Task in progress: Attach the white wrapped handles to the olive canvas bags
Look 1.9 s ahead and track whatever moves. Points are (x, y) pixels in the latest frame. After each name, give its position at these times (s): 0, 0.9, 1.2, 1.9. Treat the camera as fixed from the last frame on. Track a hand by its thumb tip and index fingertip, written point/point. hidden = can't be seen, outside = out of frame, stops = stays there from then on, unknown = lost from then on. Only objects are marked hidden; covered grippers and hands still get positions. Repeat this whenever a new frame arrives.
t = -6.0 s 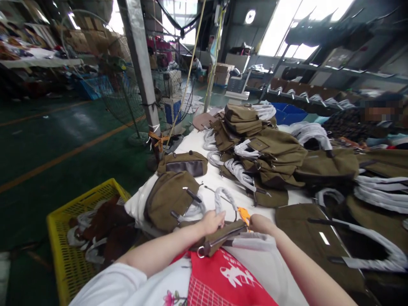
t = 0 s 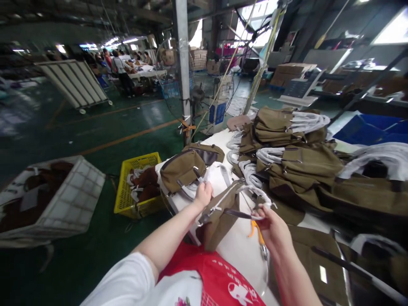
olive canvas bag with white handles: (221, 217) (218, 220) (217, 222) (207, 212)
right hand: (260, 206)/(256, 207) (218, 217)/(218, 223) (245, 221)/(244, 225) (217, 221)/(218, 228)

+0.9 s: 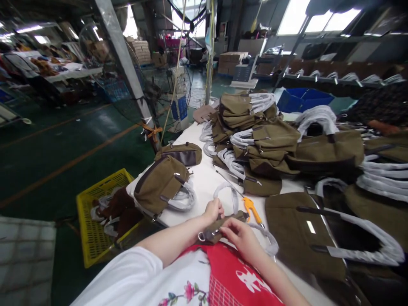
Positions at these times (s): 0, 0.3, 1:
olive canvas bag with white handles: (222, 229) (220, 228) (206, 224)
left hand: (219, 195)/(218, 206) (214, 195)/(212, 205) (196, 206)/(196, 204)
right hand: (222, 228)/(225, 234) (244, 213)/(244, 217) (222, 231)/(225, 237)

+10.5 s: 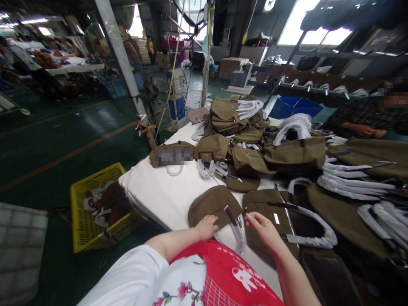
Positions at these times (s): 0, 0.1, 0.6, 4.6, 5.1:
olive canvas bag with white handles: (214, 208) (214, 207) (216, 219) (140, 180) (154, 185)
left hand: (215, 235)/(218, 231) (216, 230)/(218, 228) (226, 192)/(226, 202) (136, 187)/(135, 176) (202, 177)/(202, 170)
right hand: (247, 214)/(247, 222) (248, 215)/(248, 223) (225, 228)/(224, 220) unknown

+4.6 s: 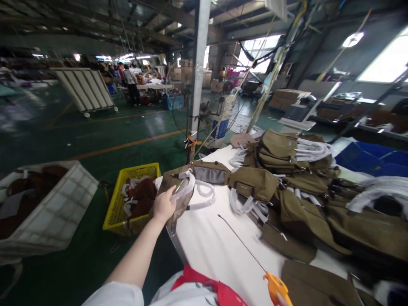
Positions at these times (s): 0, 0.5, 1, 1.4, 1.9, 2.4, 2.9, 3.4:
olive canvas bag with white handles: (175, 190) (184, 199) stops
olive canvas bag with white handles: (253, 184) (253, 184) (257, 195) (269, 290) (224, 289) (224, 299) (226, 290) (235, 296)
left hand: (174, 199)/(176, 187) (238, 213)/(239, 204) (280, 206)/(279, 210) (270, 247)/(259, 246) (276, 280)/(263, 294) (259, 262)/(253, 285) (268, 278)/(260, 304) (262, 258)/(253, 277)

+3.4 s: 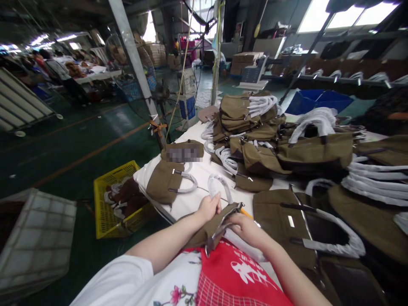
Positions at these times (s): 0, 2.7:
olive canvas bag with white handles: (214, 229) (158, 181)
left hand: (221, 194)/(219, 210) (177, 193)/(177, 190)
right hand: (232, 227)/(224, 227) (262, 232)/(260, 235)

